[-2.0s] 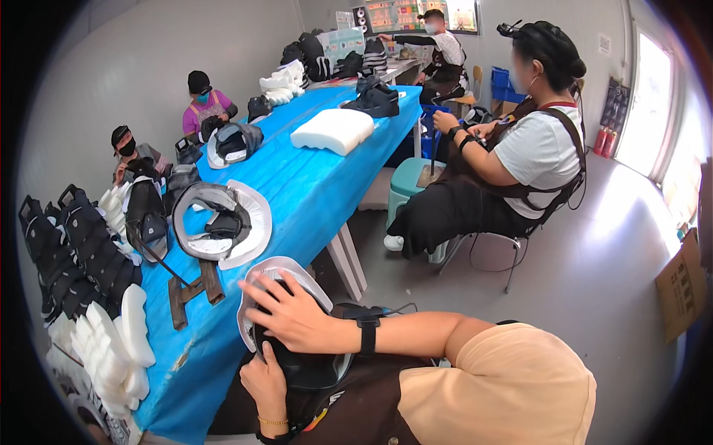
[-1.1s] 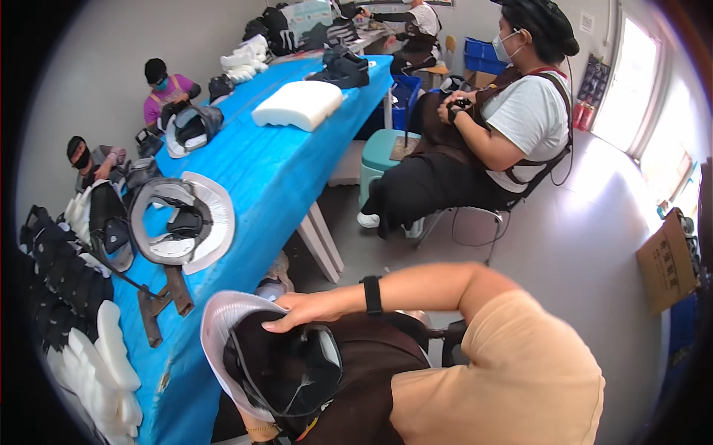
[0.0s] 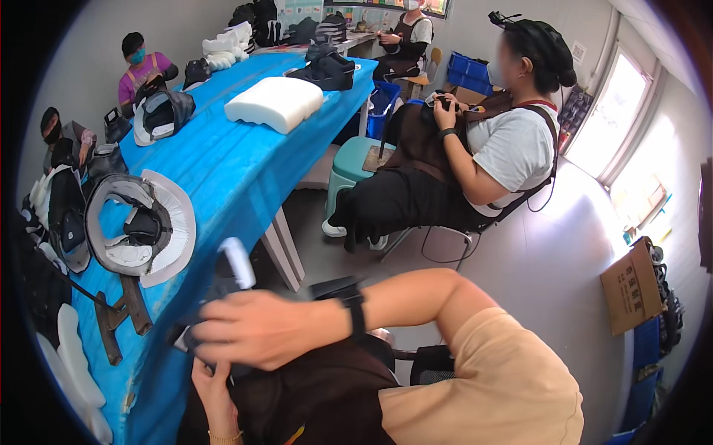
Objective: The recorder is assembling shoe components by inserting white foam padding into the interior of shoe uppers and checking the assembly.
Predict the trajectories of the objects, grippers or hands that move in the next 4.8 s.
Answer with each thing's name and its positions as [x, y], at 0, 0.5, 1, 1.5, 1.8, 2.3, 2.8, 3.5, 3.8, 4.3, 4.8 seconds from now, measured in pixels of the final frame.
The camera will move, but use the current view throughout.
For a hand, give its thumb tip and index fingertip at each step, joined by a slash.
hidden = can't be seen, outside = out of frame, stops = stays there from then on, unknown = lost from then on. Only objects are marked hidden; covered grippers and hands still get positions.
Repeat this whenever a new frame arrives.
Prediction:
dark blue-grey shoe upper with white toe edge: [221, 311] [236, 331] [238, 369] [216, 382] [213, 385] [234, 373] [212, 370] [237, 377] [235, 378] [186, 397] [168, 376]
left hand: [226, 355]/[212, 337] [237, 352]/[226, 329] [225, 404]/[216, 375] [214, 402]/[201, 381] [215, 421]/[192, 397] [239, 404]/[231, 392] [235, 422]/[226, 400] [243, 413]/[238, 394] [230, 400]/[228, 381] [175, 422]/[174, 399] outside/[223, 425]
right hand: [235, 358]/[214, 353] [284, 268]/[241, 237] [593, 71]/[589, 51] [286, 395]/[278, 385] [211, 383]/[203, 394] [256, 421]/[258, 418] [248, 413]/[226, 399] [253, 391]/[228, 380] [254, 386]/[229, 374] [237, 373]/[242, 380] [230, 372]/[217, 381]

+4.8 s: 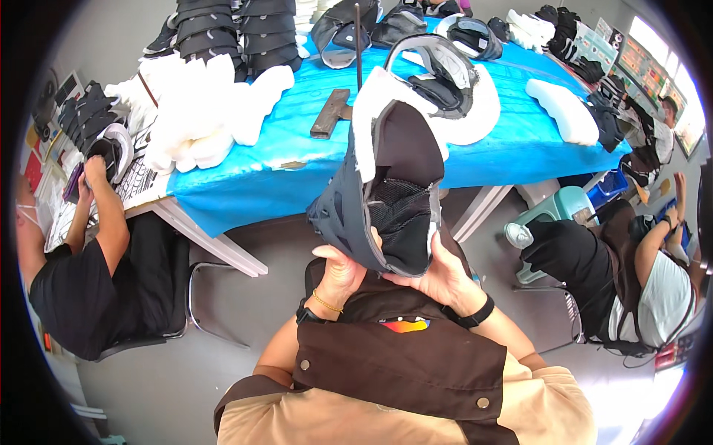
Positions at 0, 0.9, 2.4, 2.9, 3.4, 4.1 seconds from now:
dark blue-grey shoe upper with white toe edge: [381, 184] [365, 275] [360, 265] [353, 267] [356, 283] [352, 286]
left hand: [315, 249]/[365, 254] [317, 244]/[307, 232] [359, 285]/[343, 265] [396, 272]/[381, 256] [360, 278]/[362, 272] [372, 289]/[383, 273]
right hand: [439, 230]/[397, 228] [440, 288]/[428, 222] [430, 277]/[422, 232] [417, 286]/[410, 224] [432, 284]/[416, 241] [425, 287]/[412, 244]

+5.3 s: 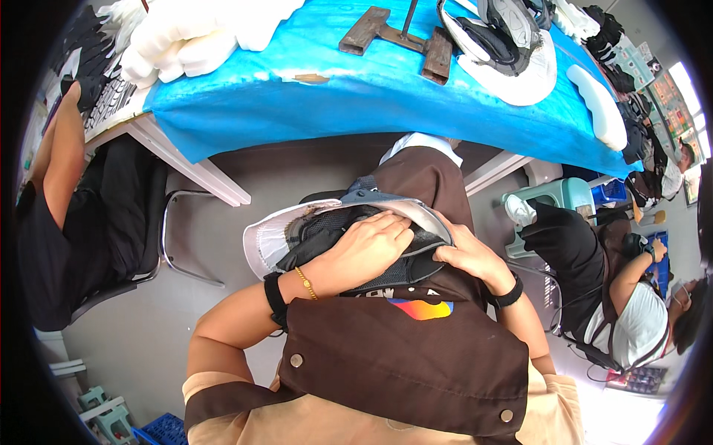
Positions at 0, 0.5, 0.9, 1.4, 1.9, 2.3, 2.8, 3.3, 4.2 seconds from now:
dark blue-grey shoe upper with white toe edge: [351, 236] [351, 236] [351, 232] [351, 230] [348, 226] [349, 223] [351, 217] [350, 209] [367, 232]
left hand: [392, 245]/[405, 232] [381, 248]/[395, 236] [382, 228]/[395, 211] [395, 207]/[393, 199] [401, 194]/[400, 186] [397, 193]/[391, 185] [403, 183]/[401, 164] [406, 177]/[401, 155] [393, 252]/[388, 233]
right hand: [438, 257]/[422, 211] [436, 253]/[417, 217] [432, 243]/[416, 199] [431, 237]/[411, 201] [428, 231]/[438, 231] [424, 228]/[428, 229] [427, 224]/[433, 226] [424, 200]/[417, 189] [452, 234]/[462, 236]

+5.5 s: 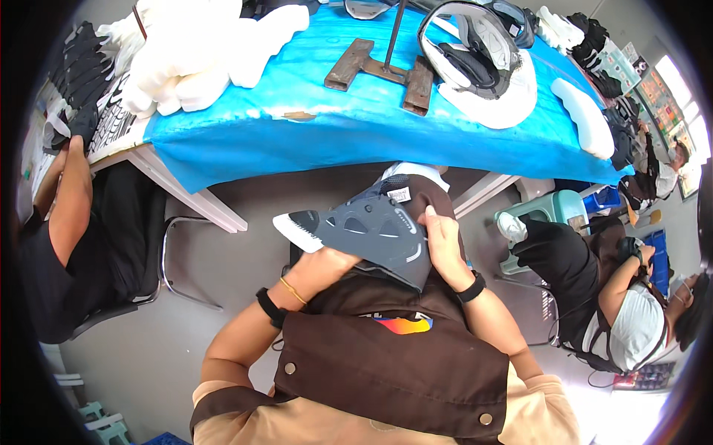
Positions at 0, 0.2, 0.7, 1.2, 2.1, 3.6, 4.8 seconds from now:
dark blue-grey shoe upper with white toe edge: [365, 231] [366, 236] [363, 237] [398, 210] [402, 205] [413, 209] [381, 225]
left hand: [358, 259]/[377, 249] [340, 254]/[353, 249] [341, 275]/[345, 256] [391, 248]/[402, 216] [388, 256]/[399, 225] [376, 325]/[412, 287] [393, 307]/[400, 295]
right hand: [429, 209]/[420, 225] [416, 227]/[417, 231] [436, 222]/[433, 230] [461, 248]/[462, 241] [415, 206]/[393, 195] [409, 209]/[387, 197] [417, 195]/[391, 184]

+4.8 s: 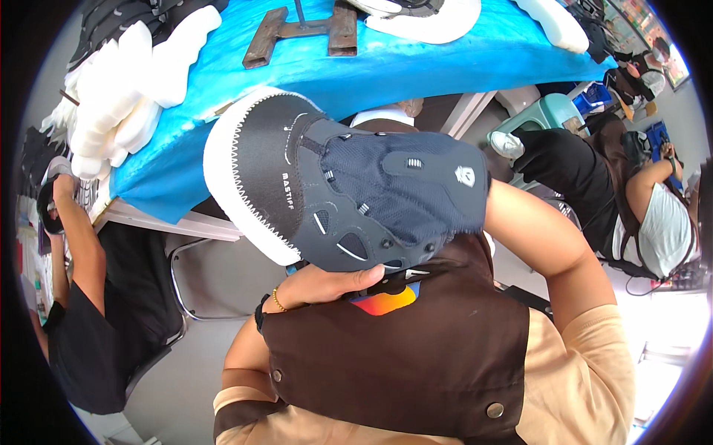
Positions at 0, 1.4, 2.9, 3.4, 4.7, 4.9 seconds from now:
dark blue-grey shoe upper with white toe edge: [345, 187] [305, 210] [358, 188] [366, 190] [355, 194] [355, 199]
left hand: [385, 271]/[394, 254] [337, 239]/[337, 209] [363, 261]/[365, 234] [379, 263]/[375, 237] [380, 259]/[351, 246] [377, 259]/[354, 248]
right hand: [372, 142]/[344, 140] [374, 234]/[382, 208] [384, 244]/[380, 227] [405, 254]/[399, 225] [409, 242]/[406, 232] [409, 241]/[411, 236]

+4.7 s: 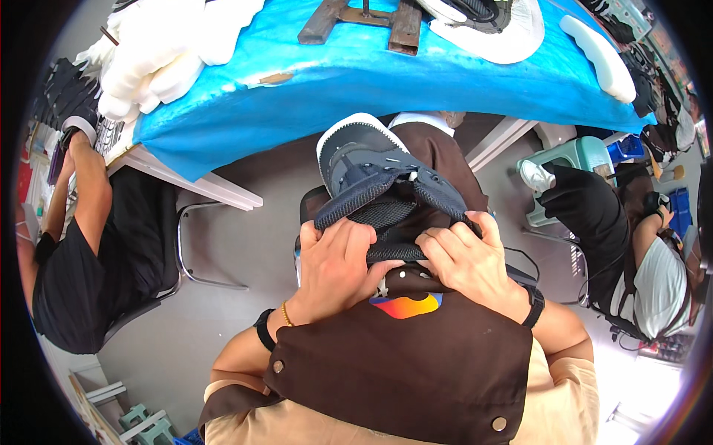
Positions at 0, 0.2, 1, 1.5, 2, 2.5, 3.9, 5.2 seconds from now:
dark blue-grey shoe upper with white toe edge: [384, 195] [383, 199] [381, 190] [407, 145] [377, 220] [387, 227] [383, 228] [389, 226]
left hand: [394, 264]/[369, 245] [391, 263]/[372, 248] [386, 256]/[370, 244] [357, 140]/[337, 94] [351, 194]/[339, 187] [387, 209]/[379, 199] [390, 185]/[378, 183] [377, 214]/[380, 203]
right hand: [427, 254]/[426, 243] [427, 253]/[430, 248] [420, 247]/[422, 245] [455, 157]/[464, 141] [435, 145]/[428, 162] [412, 185]/[420, 203] [416, 154]/[409, 152] [425, 184]/[420, 184]

